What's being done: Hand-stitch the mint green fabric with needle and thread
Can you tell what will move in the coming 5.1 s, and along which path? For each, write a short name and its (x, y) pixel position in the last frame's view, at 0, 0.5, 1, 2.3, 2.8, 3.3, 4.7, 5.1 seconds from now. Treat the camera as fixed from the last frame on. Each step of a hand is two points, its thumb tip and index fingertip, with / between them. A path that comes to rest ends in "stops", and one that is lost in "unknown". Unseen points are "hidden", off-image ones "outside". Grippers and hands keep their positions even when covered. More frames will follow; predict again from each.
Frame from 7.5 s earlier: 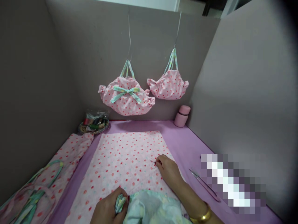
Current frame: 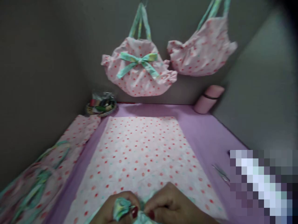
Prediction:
mint green fabric: (135, 213) (145, 199) (145, 218) (147, 215) outside outside outside (152, 223)
sewing needle with thread: hidden hidden (144, 193) (142, 195) (140, 201) hidden hidden (146, 192)
right hand: (148, 215)/outside (152, 205)/(139, 209) (147, 198)/(140, 209) (144, 204)/(142, 201) (144, 208)/(140, 205) outside unknown

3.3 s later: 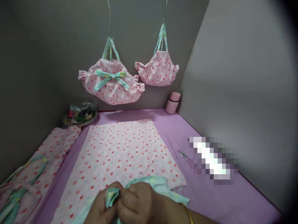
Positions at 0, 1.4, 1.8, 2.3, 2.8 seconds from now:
mint green fabric: (130, 205) (131, 200) (128, 199) (136, 196) (135, 196)
sewing needle with thread: hidden hidden (125, 179) (157, 134) (133, 156)
left hand: (129, 197)/(121, 204) (117, 178)/(119, 181) (118, 182)/(119, 185) (119, 181)/(119, 189) (119, 181)/(120, 188)

